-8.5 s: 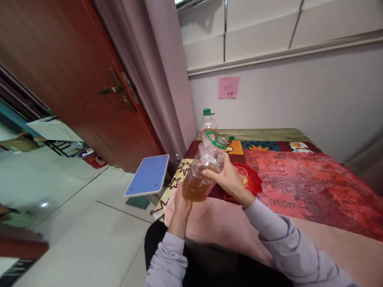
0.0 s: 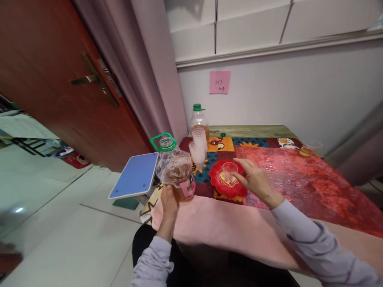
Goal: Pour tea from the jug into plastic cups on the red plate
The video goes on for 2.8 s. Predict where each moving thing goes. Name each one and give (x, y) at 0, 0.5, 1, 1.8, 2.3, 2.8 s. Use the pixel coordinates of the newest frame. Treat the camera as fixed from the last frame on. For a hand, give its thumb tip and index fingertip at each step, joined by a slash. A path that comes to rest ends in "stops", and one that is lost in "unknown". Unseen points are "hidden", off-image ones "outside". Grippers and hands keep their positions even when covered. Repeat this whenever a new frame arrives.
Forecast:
open tea jug with green handle: hidden (175, 170) (187, 171) (199, 172) (189, 177) (186, 179)
right hand: (232, 172)/(231, 163) (166, 179)/(180, 147) (182, 177)/(192, 155) (207, 175)/(213, 155) (209, 173)/(209, 155) (210, 167)/(207, 159)

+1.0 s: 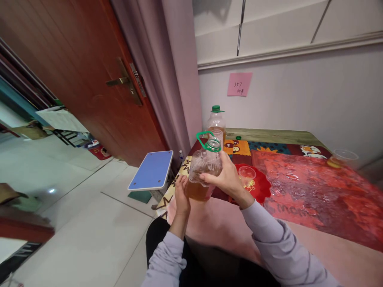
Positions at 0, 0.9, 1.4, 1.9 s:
open tea jug with green handle: (204, 170) (215, 172) (206, 176) (203, 177)
left hand: (178, 181)/(183, 175) (189, 181)/(194, 175) (177, 179)/(181, 174) (176, 177)/(178, 175)
right hand: (201, 175)/(211, 154) (226, 175)/(231, 156) (229, 173)/(228, 156) (229, 167)/(225, 159)

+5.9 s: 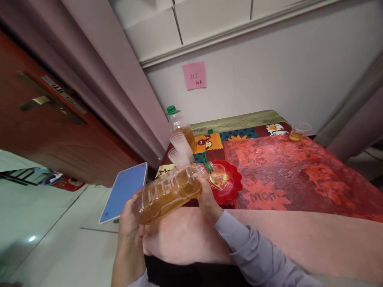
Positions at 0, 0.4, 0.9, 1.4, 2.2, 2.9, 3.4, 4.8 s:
open tea jug with green handle: (169, 192) (170, 192) (170, 193) (171, 192) (170, 192) (172, 192) (179, 188) (172, 181)
left hand: (139, 194)/(143, 189) (140, 193)/(143, 189) (139, 194)/(143, 190) (138, 195)/(142, 190) (139, 194)/(142, 189) (143, 195)/(145, 191) (150, 196)/(155, 190) (170, 201)/(157, 179)

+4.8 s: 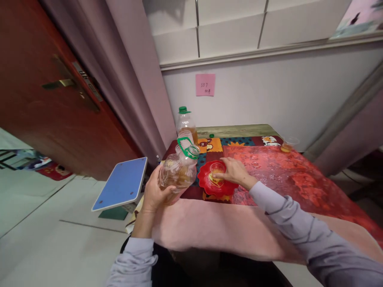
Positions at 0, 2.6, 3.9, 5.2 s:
open tea jug with green handle: (178, 170) (168, 172) (175, 173) (181, 180)
clear plastic cup: (217, 171) (275, 144) stops
clear plastic cup: hidden (185, 143) (217, 173) (219, 171)
left hand: (177, 185)/(164, 167) (161, 192)/(152, 170) (172, 189)/(160, 167) (147, 188)/(159, 183)
right hand: (214, 174)/(219, 161) (183, 154)/(183, 157) (220, 175)/(218, 177) (197, 180)/(198, 165)

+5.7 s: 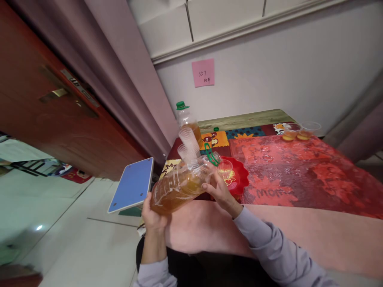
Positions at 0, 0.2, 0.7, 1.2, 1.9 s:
left hand: (150, 192)/(158, 185) (147, 194)/(154, 188) (147, 195)/(152, 191) (148, 194)/(151, 191) (148, 192)/(152, 188)

